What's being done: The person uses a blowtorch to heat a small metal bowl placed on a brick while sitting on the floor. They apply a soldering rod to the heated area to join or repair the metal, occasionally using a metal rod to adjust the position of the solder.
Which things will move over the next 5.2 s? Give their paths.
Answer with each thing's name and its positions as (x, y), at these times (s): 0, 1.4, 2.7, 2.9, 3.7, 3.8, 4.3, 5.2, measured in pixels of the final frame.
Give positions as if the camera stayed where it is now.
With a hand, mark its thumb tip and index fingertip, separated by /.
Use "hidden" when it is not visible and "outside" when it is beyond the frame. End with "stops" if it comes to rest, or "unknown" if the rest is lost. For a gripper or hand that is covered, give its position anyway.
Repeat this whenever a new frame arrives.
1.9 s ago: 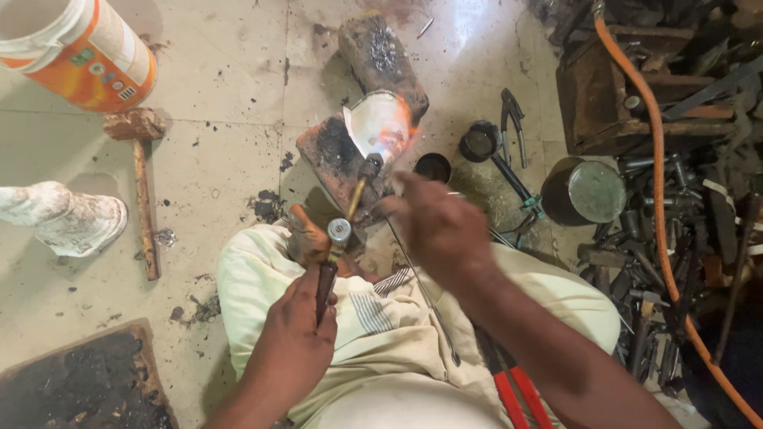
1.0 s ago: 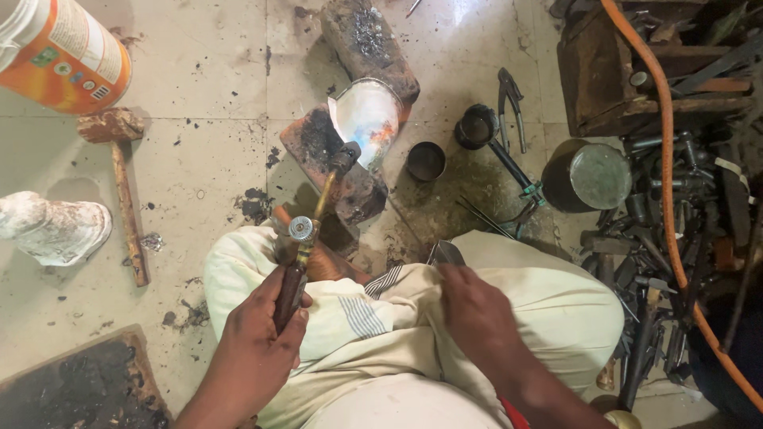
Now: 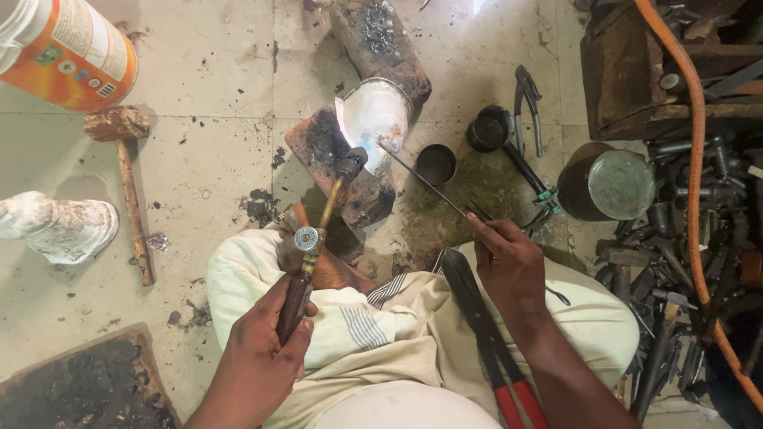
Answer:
brass blowtorch with dark handle: (309, 251) (310, 253) (310, 255) (309, 253) (314, 255) (311, 255) (311, 255) (290, 231)
long thin metal rod: (469, 218) (467, 223) (468, 221) (469, 223) (469, 222) (471, 223) (483, 221) (495, 200)
left hand: (313, 317)/(311, 301) (315, 320)/(313, 293) (314, 323)/(312, 296) (313, 321)/(312, 297) (316, 322)/(315, 301) (314, 322)/(313, 302) (314, 323)/(313, 300) (284, 317)/(288, 276)
right hand: (478, 237)/(469, 215) (474, 240)/(469, 222) (475, 239)/(471, 219) (475, 239)/(472, 220) (476, 239)/(471, 219) (476, 239)/(472, 219) (487, 235)/(486, 219) (517, 219)/(511, 203)

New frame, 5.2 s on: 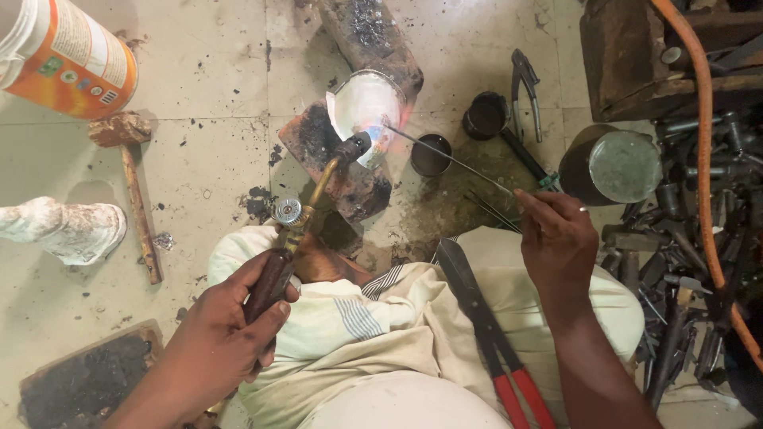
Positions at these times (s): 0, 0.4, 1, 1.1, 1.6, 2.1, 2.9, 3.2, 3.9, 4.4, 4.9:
long thin metal rod: (502, 188) (496, 179) (491, 173) (490, 173) (492, 171) (493, 175) (501, 179) (496, 181) (494, 181) (499, 177) (499, 177)
right hand: (527, 207)/(519, 191) (523, 196)/(511, 181) (514, 188)/(501, 174) (514, 187)/(500, 174) (518, 189)/(504, 172) (517, 189)/(504, 175) (523, 197)/(520, 178) (523, 202)/(519, 187) (522, 201)/(513, 185) (529, 198)/(521, 183) (529, 195)/(522, 183)

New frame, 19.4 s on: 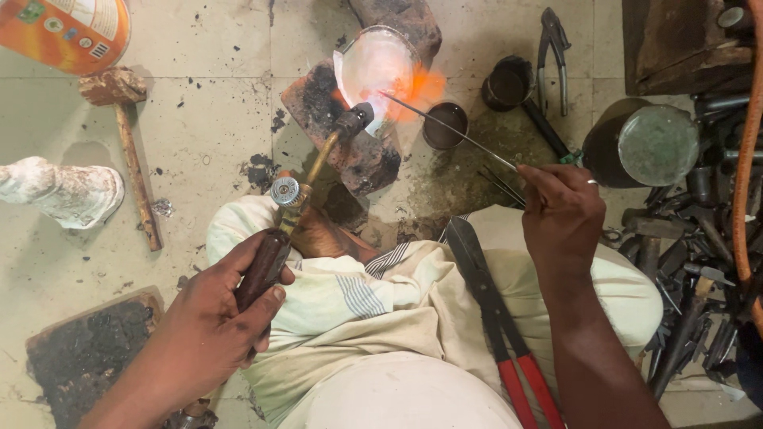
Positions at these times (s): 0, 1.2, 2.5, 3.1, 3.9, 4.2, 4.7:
right hand: (528, 181)/(525, 167) (539, 182)/(533, 170) (533, 182)/(528, 169) (539, 179)/(530, 168) (544, 185)/(540, 174) stops

